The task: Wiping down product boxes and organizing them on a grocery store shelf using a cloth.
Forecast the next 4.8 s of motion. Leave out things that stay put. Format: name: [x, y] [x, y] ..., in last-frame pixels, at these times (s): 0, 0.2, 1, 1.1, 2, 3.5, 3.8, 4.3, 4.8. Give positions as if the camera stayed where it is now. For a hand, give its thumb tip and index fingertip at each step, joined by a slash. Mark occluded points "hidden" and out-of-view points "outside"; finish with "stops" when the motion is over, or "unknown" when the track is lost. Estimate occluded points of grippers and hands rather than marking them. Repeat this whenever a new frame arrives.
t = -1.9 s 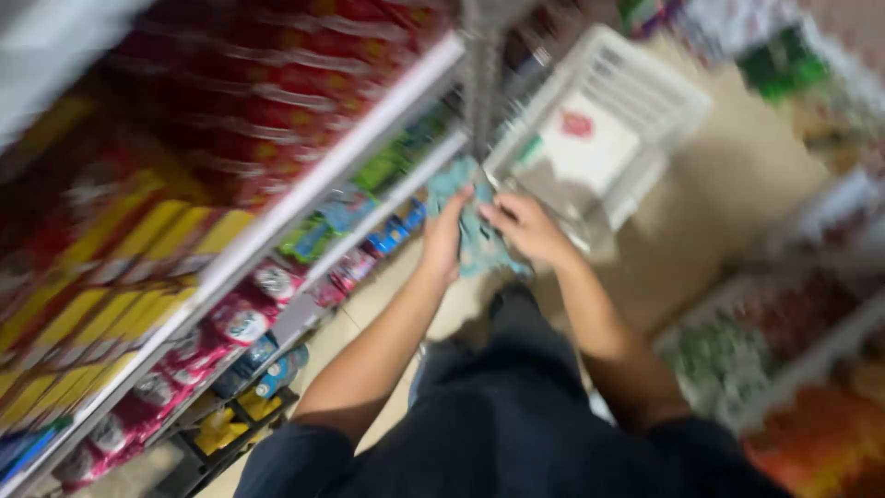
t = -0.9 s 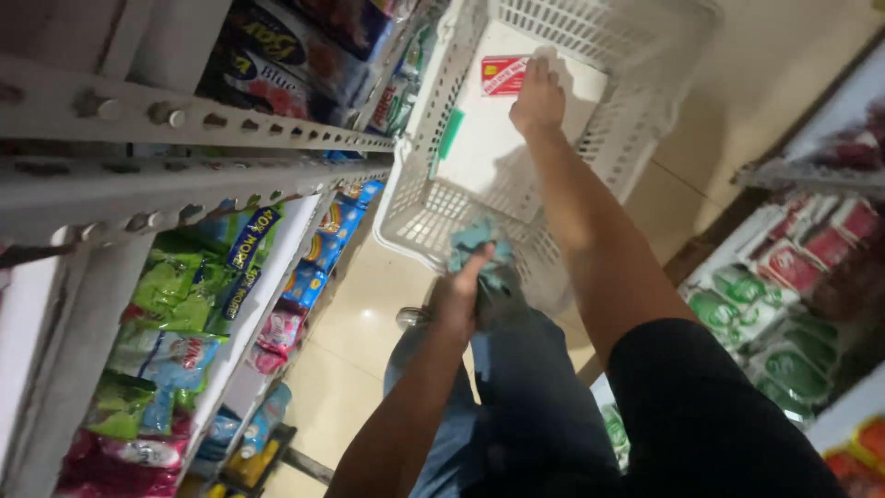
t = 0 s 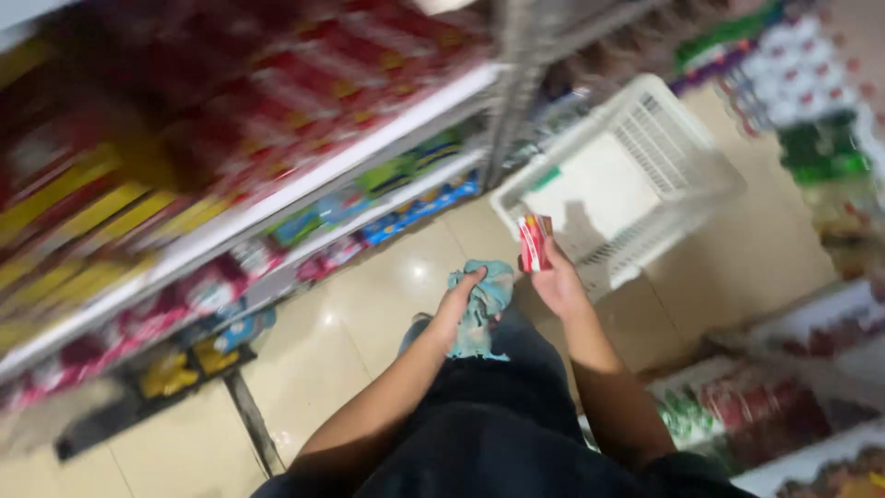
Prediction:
teal cleaning cloth: [480, 304] [380, 328] [234, 285] [149, 284] [357, 273] [258, 234] [365, 297] [323, 253] [309, 237]
red dye wax box: [532, 243] [436, 243] [273, 251] [272, 251] [277, 233] [287, 256] [315, 213] [289, 195] [282, 206]
left hand: [499, 266]/[486, 282] [370, 285]/[397, 294] [187, 290]/[231, 249] [145, 291]/[128, 250] [346, 252]/[346, 255] [301, 245]/[218, 206] [372, 310]/[360, 281] [313, 239]/[306, 225] [332, 246]/[295, 223]
right hand: [548, 235]/[536, 233] [464, 214]/[449, 212] [330, 172]/[269, 187] [332, 170]/[273, 186] [342, 154]/[269, 188] [335, 158]/[286, 195] [361, 153]/[298, 159] [351, 184]/[316, 177] [337, 159]/[294, 164]

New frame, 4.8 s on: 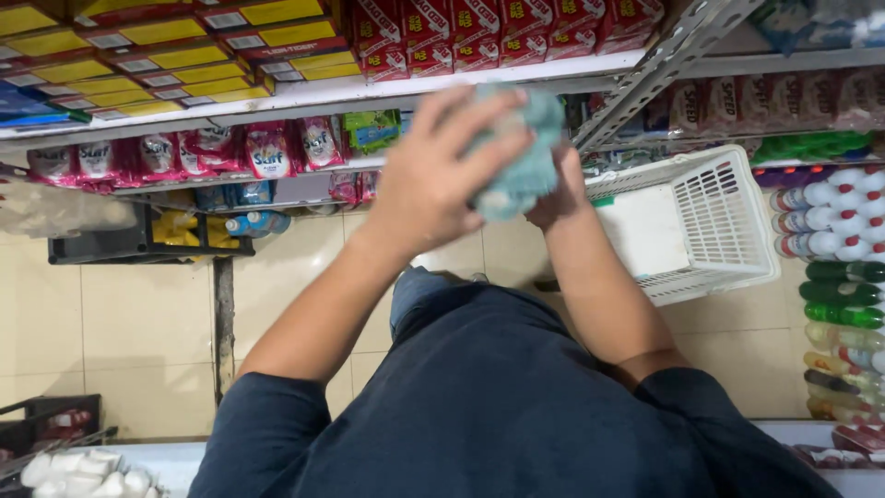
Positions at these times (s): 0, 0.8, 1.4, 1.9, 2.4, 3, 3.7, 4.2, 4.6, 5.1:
teal cleaning cloth: [516, 149] [527, 178] [520, 215] [453, 140] [469, 164] [526, 220] [525, 127] [484, 150] [520, 191] [536, 147]
red dye wax box: [509, 113] [509, 123] [516, 128] [513, 166] [514, 155] [511, 117] [522, 172] [516, 115] [508, 112] [513, 139]
left hand: [518, 168]/[526, 130] [520, 180]/[542, 160] [527, 224]/[540, 195] [494, 164]/[474, 107] [487, 190]/[487, 141] [515, 203]/[540, 192] [529, 127]/[541, 88] [510, 179]/[500, 115] [504, 182]/[536, 158] [518, 150]/[557, 102]
right hand: [540, 98]/[493, 86] [548, 93]/[493, 101] [578, 77]/[499, 89] [533, 117]/[473, 111] [527, 147]/[501, 126] [555, 82]/[493, 76] [528, 109]/[511, 71] [533, 122]/[508, 106] [543, 104]/[482, 90] [524, 212]/[562, 62]

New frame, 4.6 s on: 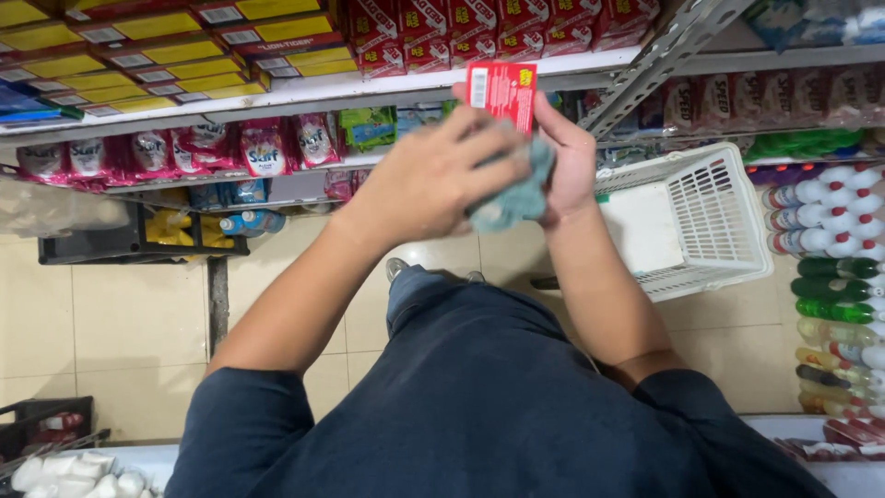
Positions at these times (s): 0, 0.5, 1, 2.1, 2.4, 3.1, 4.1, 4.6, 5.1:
teal cleaning cloth: [512, 187] [528, 143] [475, 129] [522, 185] [504, 188] [435, 166] [389, 159] [383, 203] [470, 201]
red dye wax box: [501, 105] [505, 133] [510, 161] [502, 104] [499, 111] [515, 118] [433, 145] [497, 105] [573, 97]
left hand: [495, 177]/[528, 153] [509, 145]/[550, 95] [496, 165]/[486, 100] [508, 178]/[531, 148] [514, 187]/[509, 156] [469, 176]/[436, 137] [385, 180]/[394, 123] [392, 220]/[401, 176] [488, 212]/[488, 161]
right hand: [535, 97]/[473, 83] [516, 209]/[556, 54] [540, 99]/[492, 67] [535, 90]/[481, 76] [538, 88]/[477, 86] [569, 83]/[499, 87] [460, 114]/[431, 78] [516, 112]/[514, 55] [604, 82]/[520, 48]

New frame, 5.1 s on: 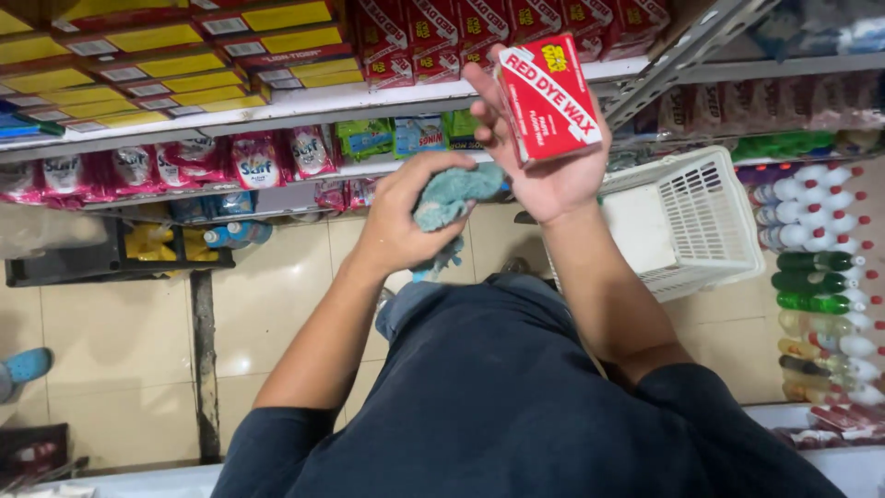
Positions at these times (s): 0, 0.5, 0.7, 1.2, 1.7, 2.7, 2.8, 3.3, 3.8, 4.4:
teal cleaning cloth: [452, 201] [451, 191] [449, 167] [470, 87] [467, 73] [434, 136] [430, 166] [398, 216] [479, 207] [524, 189]
red dye wax box: [549, 100] [534, 159] [493, 94] outside hidden hidden hidden hidden hidden hidden
left hand: [470, 212]/[468, 162] [472, 216]/[495, 107] [485, 170]/[450, 71] [496, 102]/[482, 11] [479, 93]/[485, 44] [435, 104]/[447, 107] [439, 125]/[426, 141] [408, 181]/[408, 182] [482, 168]/[475, 178] [544, 140]/[522, 148]
right hand: [577, 85]/[497, 52] [536, 58]/[485, 133] [579, 29]/[487, 77] outside outside outside [531, 13]/[550, 21] outside [512, 34]/outside [545, 96]/[544, 71]

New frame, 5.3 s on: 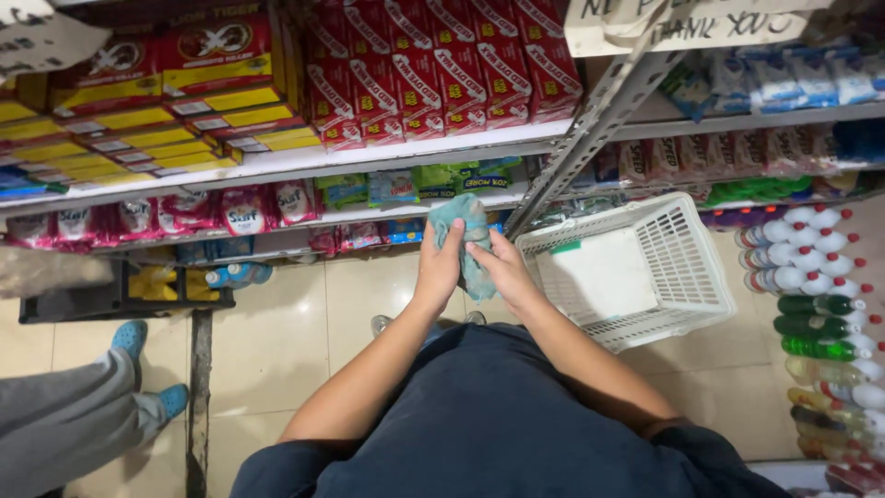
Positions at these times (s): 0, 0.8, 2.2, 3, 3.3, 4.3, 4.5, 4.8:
teal cleaning cloth: [466, 242] [434, 259] [359, 264] [470, 284] [489, 283] [523, 310] stops
left hand: [464, 221]/[458, 209] [438, 236]/[429, 234] [384, 254]/[388, 238] [476, 283]/[469, 269] [473, 290]/[470, 279] [436, 243]/[431, 220] [414, 226]/[399, 181] [395, 213]/[356, 154]
right hand: [468, 245]/[465, 231] [462, 240]/[466, 244] [385, 265]/[393, 264] [480, 259]/[486, 254] [502, 265]/[502, 254] [507, 230]/[512, 219] [442, 217]/[443, 184] [409, 213]/[409, 153]

